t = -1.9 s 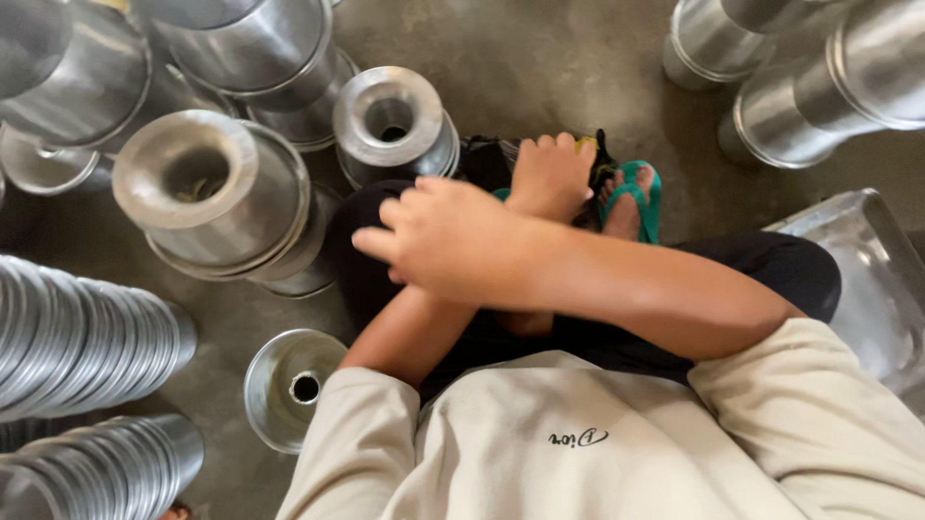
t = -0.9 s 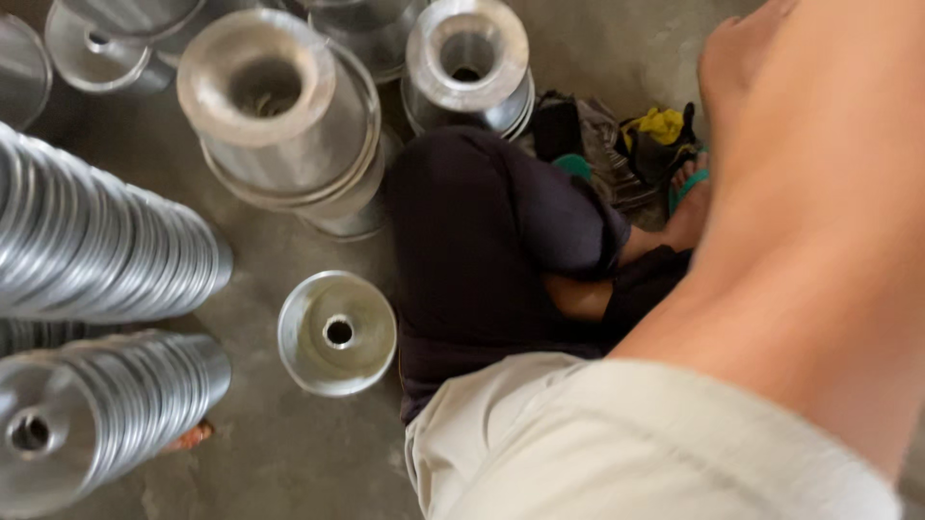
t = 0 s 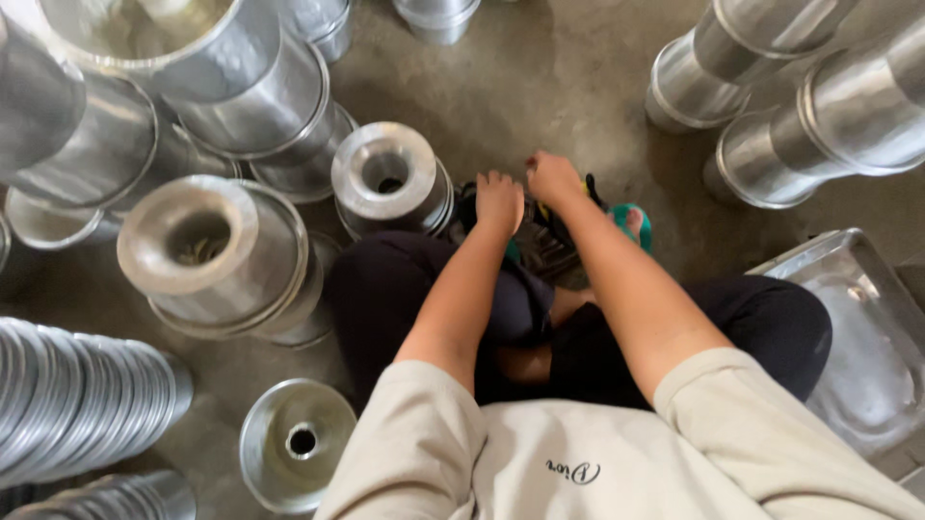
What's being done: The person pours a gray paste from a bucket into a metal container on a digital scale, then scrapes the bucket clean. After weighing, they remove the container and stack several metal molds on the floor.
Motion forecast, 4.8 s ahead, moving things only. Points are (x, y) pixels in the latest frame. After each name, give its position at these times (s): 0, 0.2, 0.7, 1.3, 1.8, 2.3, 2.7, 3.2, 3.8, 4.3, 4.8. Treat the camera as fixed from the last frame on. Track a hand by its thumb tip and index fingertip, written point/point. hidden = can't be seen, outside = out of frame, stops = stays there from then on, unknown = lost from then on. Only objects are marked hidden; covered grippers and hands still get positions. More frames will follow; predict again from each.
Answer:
left hand: (515, 197)/(511, 191) (513, 195)/(508, 186) (518, 185)/(510, 178) (511, 184)/(511, 143) (511, 168)/(514, 127) (493, 76)/(463, 21) (525, 142)/(504, 92) (528, 178)/(533, 134) (508, 189)/(505, 137) (505, 192)/(507, 139) (524, 185)/(527, 145)
right hand: (531, 171)/(531, 163) (530, 180)/(530, 171) (521, 173)/(523, 151) (541, 191)/(539, 150) (538, 182)/(538, 142) (510, 74)/(517, 24) (526, 150)/(546, 106) (541, 180)/(542, 138) (536, 200)/(548, 140) (542, 200)/(553, 142) (547, 192)/(550, 145)

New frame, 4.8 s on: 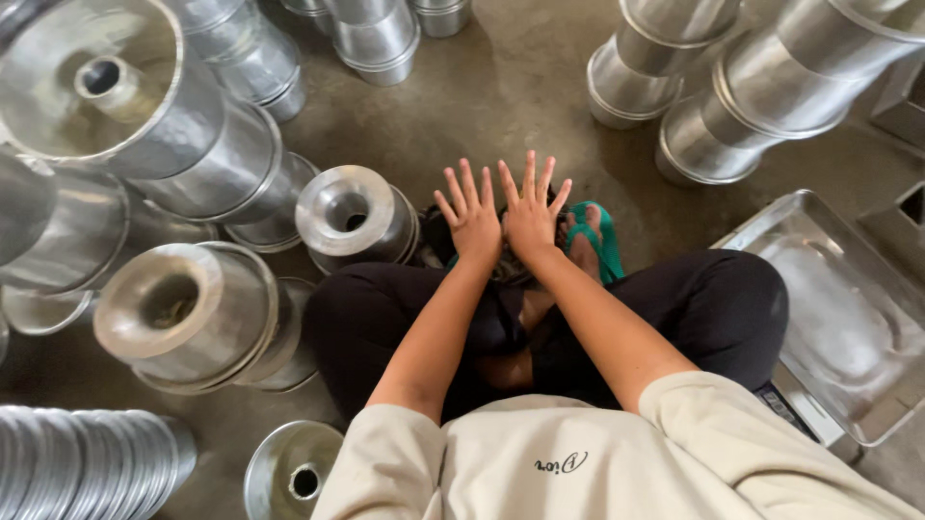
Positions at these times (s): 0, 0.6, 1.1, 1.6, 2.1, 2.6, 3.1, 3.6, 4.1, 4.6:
left hand: (490, 204)/(483, 168) (503, 210)/(491, 166) (493, 204)/(475, 167) (470, 190)/(439, 156) (304, 183)/(271, 190) (204, 212)/(193, 238) (211, 214)/(200, 223) (221, 189)/(193, 197) (266, 152)/(220, 155) (329, 123)/(279, 110)
right hand: (514, 206)/(504, 163) (513, 211)/(508, 164) (508, 202)/(494, 161) (486, 183)/(485, 153) (368, 153)/(365, 153) (316, 188)/(319, 194) (316, 190)/(321, 192) (319, 168)/(321, 175) (362, 142)/(361, 148) (417, 130)/(414, 136)

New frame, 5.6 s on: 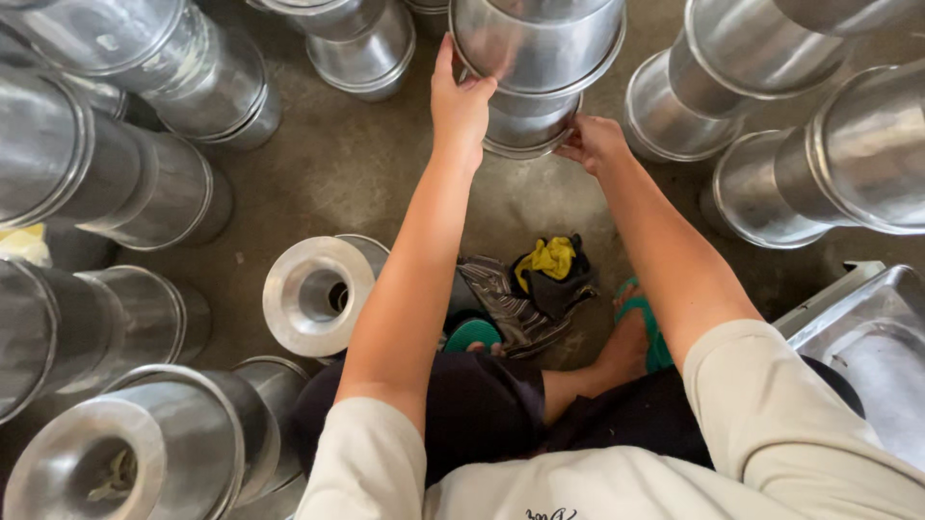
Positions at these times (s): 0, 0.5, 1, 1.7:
tall stack of metal tube molds: (535, 51) (563, 37) (559, 36) (505, 109)
black and yellow cloth: (552, 272) (552, 272) (552, 272) (518, 267)
left hand: (492, 80)/(450, 32) (513, 40)/outside (508, 40)/outside (504, 254)/(480, 236)
right hand: (569, 118)/(565, 122) (586, 102)/(582, 109) (583, 106)/(575, 108) (524, 260)/(530, 253)

